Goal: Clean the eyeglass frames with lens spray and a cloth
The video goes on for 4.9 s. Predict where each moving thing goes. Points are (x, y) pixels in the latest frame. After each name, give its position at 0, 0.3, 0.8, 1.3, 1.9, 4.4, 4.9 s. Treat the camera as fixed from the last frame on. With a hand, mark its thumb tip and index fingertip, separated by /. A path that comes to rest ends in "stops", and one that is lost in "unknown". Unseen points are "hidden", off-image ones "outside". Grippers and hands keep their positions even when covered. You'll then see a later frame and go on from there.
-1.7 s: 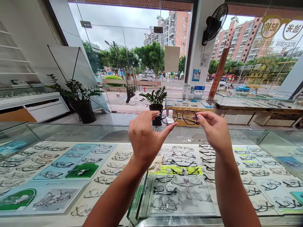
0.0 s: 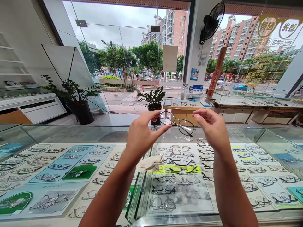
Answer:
black round-rimmed eyeglasses: (177, 122) (175, 130) (176, 130) (179, 123) (174, 117) hidden hidden
left hand: (170, 126)/(163, 113) (170, 131)/(169, 113) (170, 131)/(172, 112) (169, 122)/(167, 114) (175, 124)/(173, 126) unknown
right hand: (195, 115)/(193, 114) (182, 125)/(181, 129) (178, 129)/(179, 133) (178, 123)/(179, 126) (175, 123)/(174, 124) (195, 125)/(190, 126) (204, 123)/(198, 122)

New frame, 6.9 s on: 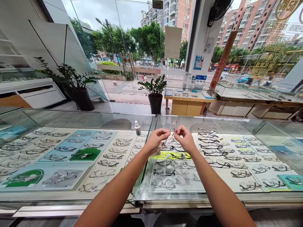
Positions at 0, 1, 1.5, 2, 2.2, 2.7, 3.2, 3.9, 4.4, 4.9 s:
thin light metal eyeglasses: (171, 132) (168, 128) (168, 127) (167, 129) (166, 127) (169, 130) (167, 129) (165, 129) (170, 130) (175, 129)
left hand: (171, 134)/(170, 134) (167, 130)/(166, 131) (168, 130)/(166, 130) (167, 129)/(166, 130) (167, 129)/(165, 130) (170, 132)/(169, 133) (169, 130)/(167, 131) (167, 128)/(164, 130) (171, 134)/(169, 135) (152, 125)/(149, 120)
right hand: (174, 135)/(179, 135) (185, 127)/(187, 129) unknown

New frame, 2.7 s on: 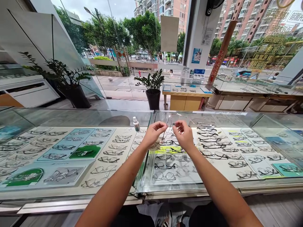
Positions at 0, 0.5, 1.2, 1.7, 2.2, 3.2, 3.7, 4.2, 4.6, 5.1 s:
thin light metal eyeglasses: (168, 125) (165, 124) (163, 124) (168, 125) (173, 124) (175, 124) (169, 130) (169, 129) (176, 124) (176, 124)
small lens spray bottle: (136, 124) (136, 124) (136, 124) (136, 124) (141, 124) (150, 124) (156, 129) (158, 131) (164, 134) (138, 126)
left hand: (169, 127)/(167, 128) (167, 125)/(165, 126) (165, 123)/(162, 125) (169, 128)/(168, 130) (150, 120)/(147, 116) (147, 115)/(154, 127) (152, 118)/(158, 134) (162, 124)/(159, 136) (171, 130)/(162, 139) (135, 117)/(142, 124)
right hand: (174, 127)/(175, 124) (177, 125)/(180, 122) (172, 129)/(172, 123) (167, 132)/(166, 129) (172, 128)/(171, 128) (174, 126)/(170, 128) (168, 131)/(164, 135) (169, 131)/(165, 135) (174, 125)/(170, 128) (176, 125)/(171, 127)

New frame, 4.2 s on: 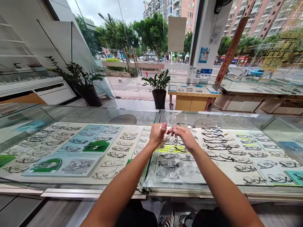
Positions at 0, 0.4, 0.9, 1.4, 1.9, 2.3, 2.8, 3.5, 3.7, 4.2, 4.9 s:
thin light metal eyeglasses: (173, 128) (180, 123) (180, 123) (180, 123) (182, 123) (182, 123) (182, 123) (182, 123) (181, 124) (176, 125) (174, 124)
small lens spray bottle: (162, 129) (168, 132) (144, 124) stops
beige cleaning cloth: (162, 144) (162, 144) (162, 144) (162, 144) (162, 144) (158, 145) (155, 133) (158, 127) (159, 125) (164, 126) (164, 125)
left hand: (167, 123)/(163, 134) (175, 129)/(166, 138) (141, 115)/(148, 123) unknown
right hand: (173, 129)/(169, 133) (178, 124)/(174, 127) (180, 124)/(175, 126) (179, 124)/(175, 126) (180, 123)/(176, 125) (180, 123)/(176, 125) (180, 123)/(177, 125) (180, 123)/(176, 125) (180, 124)/(175, 126) (174, 128)/(169, 131) (172, 131)/(167, 135)

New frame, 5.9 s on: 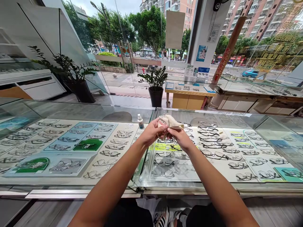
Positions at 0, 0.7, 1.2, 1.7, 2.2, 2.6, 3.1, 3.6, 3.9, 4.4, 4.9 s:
thin light metal eyeglasses: (164, 127) (162, 127) (162, 127) (162, 128) (163, 129) (164, 127) (173, 122) (175, 118) stops
beige cleaning cloth: (171, 122) (170, 124) (169, 126) (169, 126) (170, 124) (171, 122) (165, 124) (170, 138) stops
left hand: (169, 124)/(167, 123) (165, 120)/(165, 127) (165, 118)/(164, 129) (165, 120)/(165, 127) (167, 121)/(167, 126) (168, 123)/(169, 122) (162, 117)/(167, 119) (172, 126)/(177, 131) (174, 130)/(174, 133) (177, 132)/(175, 129) (174, 127)/(174, 129)
right hand: (167, 129)/(164, 131) (167, 130)/(162, 134) (164, 133)/(161, 137) (164, 133)/(163, 138) (165, 131)/(163, 137) (168, 128)/(166, 135) (176, 122)/(171, 126) (177, 121)/(171, 124) (175, 122)/(169, 125) (171, 127)/(167, 123) (172, 124)/(166, 121)

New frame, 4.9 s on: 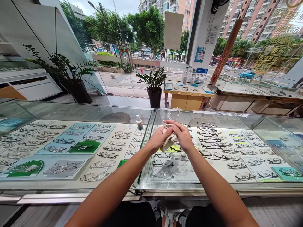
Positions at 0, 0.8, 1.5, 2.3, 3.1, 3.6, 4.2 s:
beige cleaning cloth: (168, 139) (168, 137) (169, 135) (170, 135) (167, 135) (165, 133) (166, 132)

